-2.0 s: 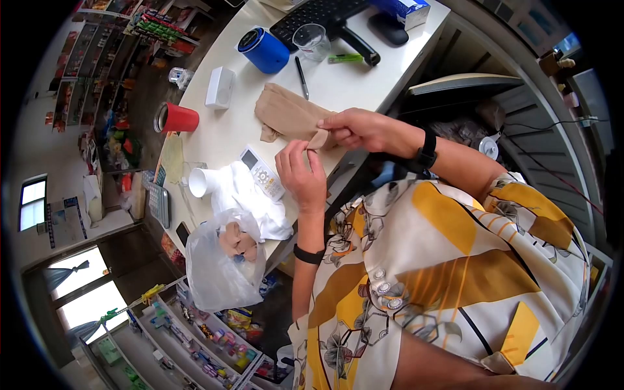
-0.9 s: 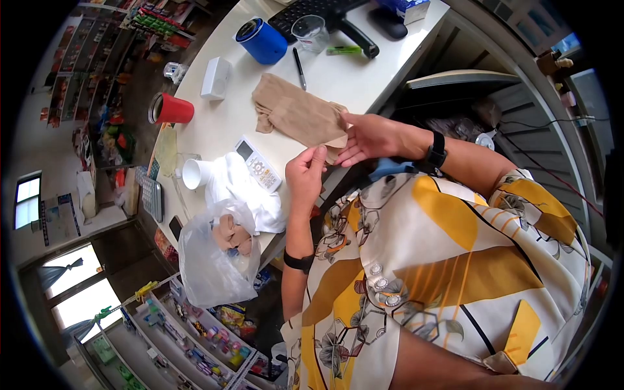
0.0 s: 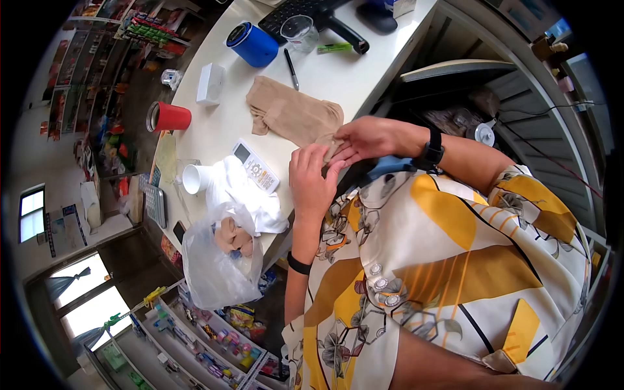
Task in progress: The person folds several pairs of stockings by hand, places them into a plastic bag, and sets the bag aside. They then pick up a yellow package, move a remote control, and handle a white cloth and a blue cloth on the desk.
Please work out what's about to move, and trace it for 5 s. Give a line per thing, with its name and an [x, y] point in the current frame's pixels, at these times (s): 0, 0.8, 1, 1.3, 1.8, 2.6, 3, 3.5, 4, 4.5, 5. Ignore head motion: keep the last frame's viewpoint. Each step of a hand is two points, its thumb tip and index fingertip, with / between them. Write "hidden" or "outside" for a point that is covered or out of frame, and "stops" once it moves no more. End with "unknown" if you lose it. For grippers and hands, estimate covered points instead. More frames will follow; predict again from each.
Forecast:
beige pair of stockings: [314, 129] [312, 135] [317, 140] [320, 139] [324, 149] [319, 141] [320, 137] [319, 137] [318, 140] stops
left hand: [335, 158]/[327, 149] [328, 159]/[319, 153] [334, 157]/[329, 152] [326, 156]/[315, 147] [314, 154]/[306, 152] [312, 154]/[300, 149] [318, 152]/[313, 149] [317, 155]/[313, 148] [305, 151]/[298, 147] [323, 148]/[316, 146] [315, 148]/[314, 148]
right hand: [334, 133]/[328, 150] [326, 123]/[316, 146] [328, 120]/[318, 142] [328, 115]/[314, 141] [326, 115]/[313, 144] [327, 140]/[309, 136] [326, 139]/[308, 133] [323, 132]/[312, 129] [320, 137]/[305, 130] [314, 139]/[305, 140] [314, 148]/[307, 153]

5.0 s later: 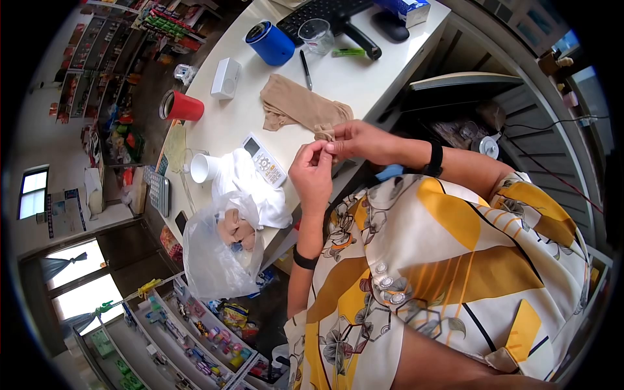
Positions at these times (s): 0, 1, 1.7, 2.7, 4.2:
beige pair of stockings: [326, 136] [328, 156] [319, 126] [282, 166] hidden
left hand: [327, 146]/[326, 145] [313, 141]/[313, 138] [339, 140]/[322, 134] [290, 174]/[285, 169] [321, 148]/[318, 139]
right hand: [326, 144]/[318, 149] [329, 155]/[333, 158] [316, 118]/[306, 121] [290, 143]/[285, 146] [346, 116]/[337, 111]

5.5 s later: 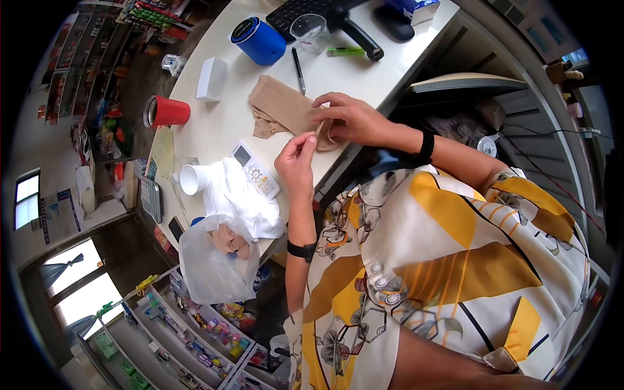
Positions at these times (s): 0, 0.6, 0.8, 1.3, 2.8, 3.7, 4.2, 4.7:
beige pair of stockings: [297, 112] [291, 113] [292, 113] [301, 117] [307, 121] [318, 128] [324, 135] [330, 141]
left hand: [314, 139]/[313, 134] [330, 141]/[316, 130] [326, 140]/[313, 129] [324, 154]/[322, 144] [300, 133]/[293, 128] [322, 143]/[317, 138] [320, 138]/[321, 139] [319, 143]/[316, 138]
right hand: [335, 131]/[317, 122] [331, 129]/[327, 124] [330, 125]/[328, 121] [341, 134]/[338, 129] [332, 118]/[328, 110] [338, 113]/[336, 107] [334, 127]/[330, 138] [334, 127]/[322, 129]

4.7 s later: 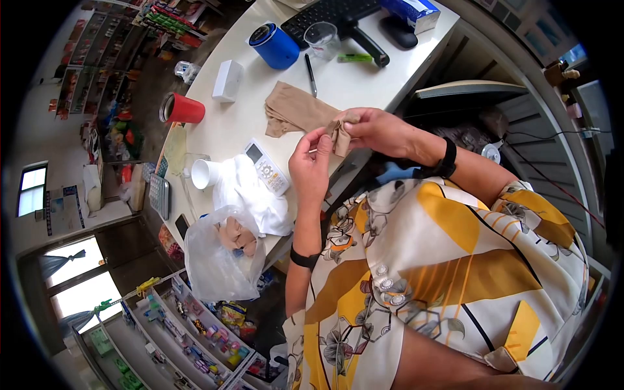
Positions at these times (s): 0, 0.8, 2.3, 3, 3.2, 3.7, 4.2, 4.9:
beige pair of stockings: [339, 134] [329, 132] [331, 139] [332, 149] [332, 146] [339, 158] [323, 129] [296, 132]
left hand: [329, 137]/[326, 133] [335, 147]/[329, 146] [331, 146]/[329, 143] [319, 150]/[316, 148] [323, 148]/[319, 147] [320, 143]/[326, 138] [304, 136]/[314, 139] [296, 151]/[295, 162]
right hand: [343, 122]/[333, 124] [330, 132]/[325, 127] [333, 135]/[328, 133] [336, 141]/[328, 134] [336, 143]/[330, 139] [341, 146]/[330, 153] [328, 121]/[317, 123] [313, 124]/[298, 131]

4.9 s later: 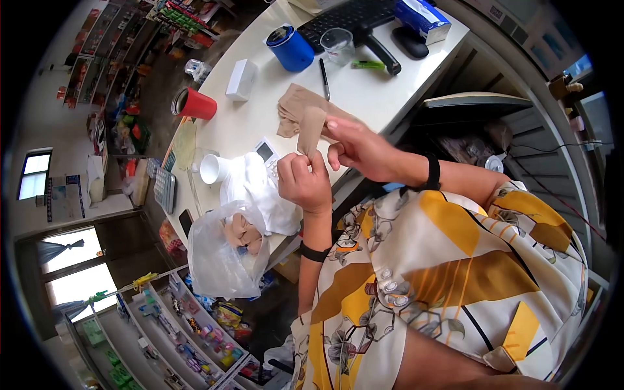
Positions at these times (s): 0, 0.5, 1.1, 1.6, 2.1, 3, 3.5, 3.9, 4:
beige pair of stockings: [311, 131] [292, 180] [223, 227] hidden hidden hidden hidden hidden hidden
beige pair of stockings: [300, 102] [300, 102] [300, 102] [324, 116] [329, 115] [325, 115] [333, 120] [339, 128] [338, 129]
left hand: [309, 150]/[308, 160] [292, 180]/[282, 166] [220, 229]/[213, 226] [333, 160]/[331, 153] [351, 143]/[349, 140] [348, 138]/[343, 137] [360, 147]/[360, 141] [340, 130]/[333, 122] [341, 138]/[332, 130]
right hand: [329, 124]/[314, 130] [311, 160]/[302, 163] [314, 130]/[308, 133] [367, 118]/[360, 117] [375, 120]/[368, 121] [364, 133]/[357, 130] [375, 138]/[369, 135] [369, 139]/[356, 132] [367, 139]/[355, 133]

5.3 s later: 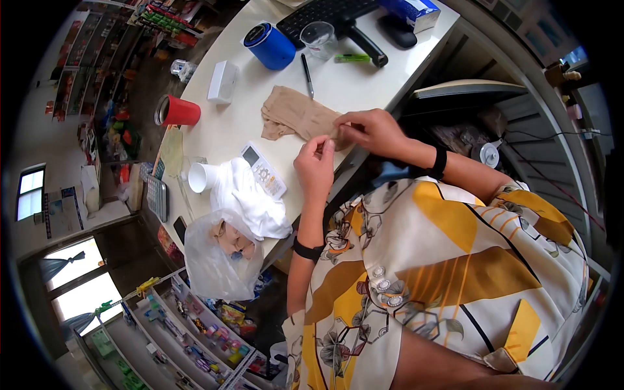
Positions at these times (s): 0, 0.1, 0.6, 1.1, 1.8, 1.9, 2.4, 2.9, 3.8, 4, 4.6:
beige pair of stockings: [320, 125] [325, 130] [327, 128] [334, 135] [335, 137] [335, 137] [336, 139] [335, 131] [333, 140] [330, 139] [332, 132]
left hand: [331, 144]/[326, 140] [320, 135]/[316, 134] [325, 137]/[319, 133] [327, 145]/[323, 141] [326, 143]/[316, 139] [326, 144]/[317, 142] [328, 145]/[322, 143] [340, 147]/[336, 143] [315, 140]/[308, 139] [312, 141]/[309, 140] [340, 148]/[337, 142]
right hand: [346, 131]/[339, 124] [349, 129]/[341, 122] [345, 130]/[341, 130] [338, 128]/[326, 132] [340, 137]/[324, 133] [340, 137]/[324, 133] [337, 140]/[321, 133] [335, 141]/[319, 130] [334, 138]/[317, 129] [332, 138]/[316, 130] [331, 132]/[318, 129]

